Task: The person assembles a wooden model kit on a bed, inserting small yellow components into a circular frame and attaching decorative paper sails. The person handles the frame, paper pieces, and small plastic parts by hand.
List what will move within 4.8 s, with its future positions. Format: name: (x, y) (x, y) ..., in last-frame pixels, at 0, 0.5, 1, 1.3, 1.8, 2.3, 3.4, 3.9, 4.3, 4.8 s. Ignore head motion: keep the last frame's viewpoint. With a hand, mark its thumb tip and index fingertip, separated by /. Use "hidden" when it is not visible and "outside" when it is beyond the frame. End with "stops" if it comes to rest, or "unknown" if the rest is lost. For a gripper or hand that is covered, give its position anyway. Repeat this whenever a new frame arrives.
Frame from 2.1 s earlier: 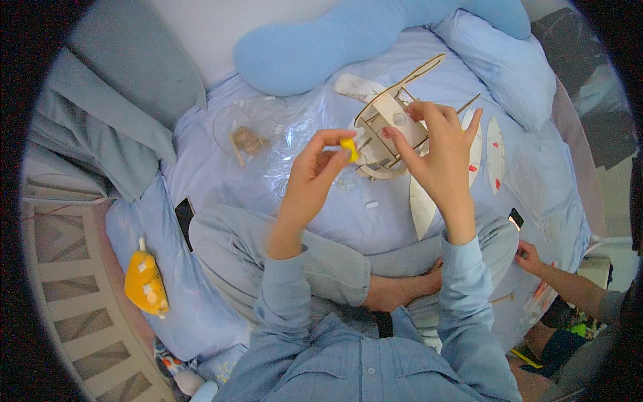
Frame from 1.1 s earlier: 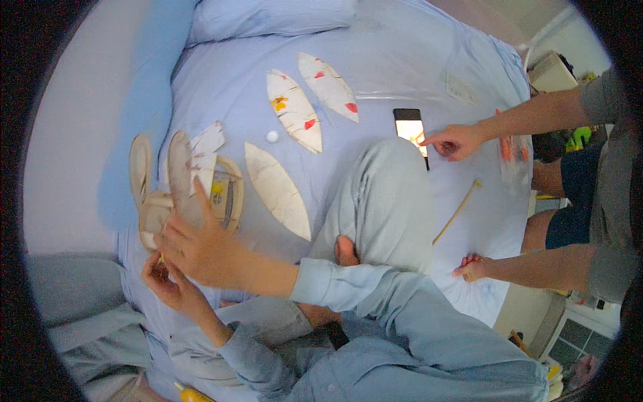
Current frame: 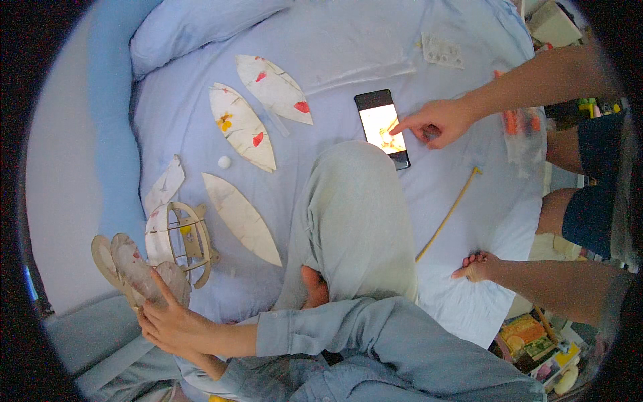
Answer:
wooden rabbit-head frame with long ears: (141, 276) (141, 272) (136, 251) (138, 271) (144, 281) (144, 280) (143, 283) stops
small yellow plastic cylinder: hidden hidden hidden (161, 289) (166, 278) (162, 282) (162, 285) (163, 293) (160, 315) (155, 302)
left hand: (166, 306)/(147, 309) (166, 304)/(147, 307) (169, 289)/(150, 294) (174, 291)/(151, 303) (180, 287)/(157, 297) (177, 287)/(152, 299) (177, 288)/(153, 303) (173, 290)/(155, 300) (167, 314)/(152, 321) (163, 302)/(148, 307)
right hand: (152, 334)/(144, 316) (153, 328)/(145, 309) (154, 312)/(149, 297) (166, 305)/(149, 285) (168, 298)/(150, 285) (168, 296)/(149, 283) (168, 301)/(148, 286) (165, 299)/(148, 286) (166, 300)/(146, 289) (169, 302)/(147, 292)

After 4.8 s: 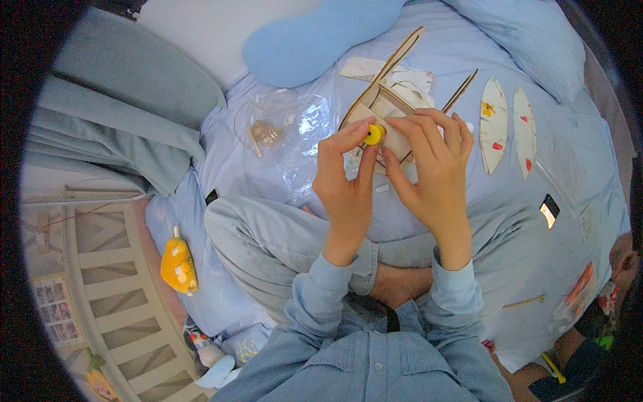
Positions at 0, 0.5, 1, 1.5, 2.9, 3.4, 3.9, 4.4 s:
wooden rabbit-head frame with long ears: (390, 108) (389, 106) (383, 109) (385, 110) (373, 174) (388, 174) (401, 180) (398, 179)
small yellow plastic cylinder: (374, 134) (379, 132) (371, 130) (380, 134) (329, 165) (347, 164) (362, 165) (362, 167)
left hand: (375, 143)/(364, 127) (374, 143)/(373, 129) (368, 149)/(355, 134) (376, 151)/(362, 139) (340, 172)/(333, 154) (357, 183)/(345, 150) (359, 175)/(353, 155) (353, 177)/(352, 161)
right hand: (392, 153)/(397, 121) (390, 152)/(394, 120) (387, 145)/(385, 122) (377, 136)/(386, 126) (396, 175)/(383, 164) (387, 167)/(367, 165) (422, 149)/(381, 166) (404, 156)/(379, 166)

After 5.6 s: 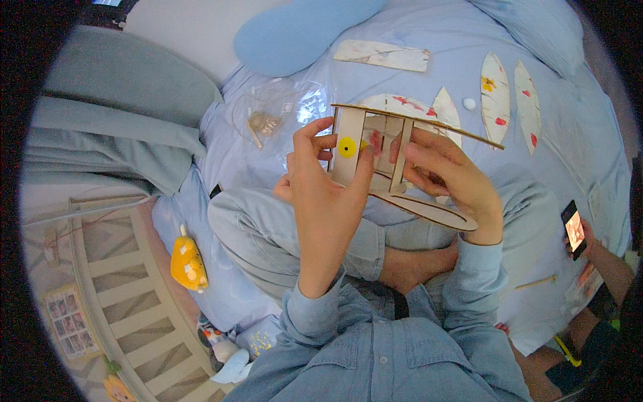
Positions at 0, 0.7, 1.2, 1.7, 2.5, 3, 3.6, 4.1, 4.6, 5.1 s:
wooden rabbit-head frame with long ears: (390, 156) (391, 155) (385, 159) (380, 157) (329, 68) (352, 57) stops
small yellow plastic cylinder: (348, 148) (347, 144) (343, 150) (336, 146) (286, 78) (309, 65) (316, 59) stops
leaf-shaped floral paper piece: (445, 112) (445, 112) (445, 112) (445, 112) (445, 112) (442, 139) (452, 124) (433, 111) (398, 111) (400, 126)
left hand: (360, 153)/(330, 125) (358, 161)/(304, 119) (365, 149)/(313, 114) (348, 157)/(320, 129) (300, 76)/(271, 76) (323, 63)/(294, 64) (309, 99)/(301, 76) (372, 169)/(365, 150) (344, 124)/(344, 125) (353, 136)/(351, 132)
right hand: (406, 147)/(390, 150) (398, 144)/(383, 148) (395, 146)/(382, 156) (405, 138)/(388, 152) (461, 117)/(463, 119) (428, 150)/(454, 117) (438, 125)/(468, 99) (428, 110)/(449, 107) (431, 107)/(448, 104) (451, 117)/(444, 108)

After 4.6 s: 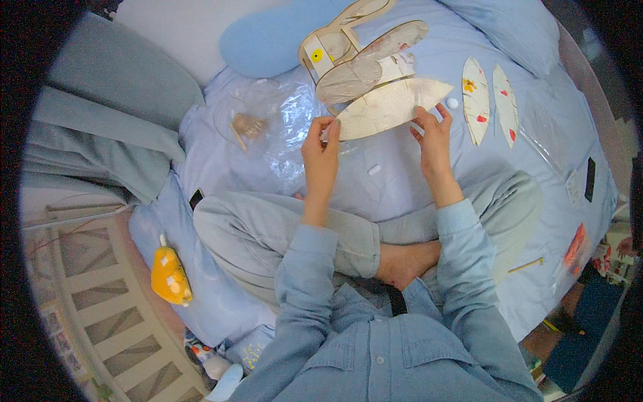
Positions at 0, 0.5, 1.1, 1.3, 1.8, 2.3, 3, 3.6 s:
leaf-shaped floral paper piece: (392, 108) (394, 119) (388, 110) (390, 108) (393, 104) (390, 102) (397, 97) (407, 95)
left hand: (336, 122)/(335, 124) (344, 134)/(342, 131) (343, 129)/(330, 123) (343, 127)/(329, 123) (341, 124)/(327, 120) (345, 114)/(328, 109) (361, 114)/(329, 106) (354, 112)/(322, 94)
right hand: (420, 106)/(433, 103) (438, 114)/(431, 106) (430, 112)/(425, 106) (425, 113)/(424, 106) (423, 104)/(431, 101) (417, 102)/(421, 100) (403, 103)/(414, 87) (401, 101)/(415, 84)

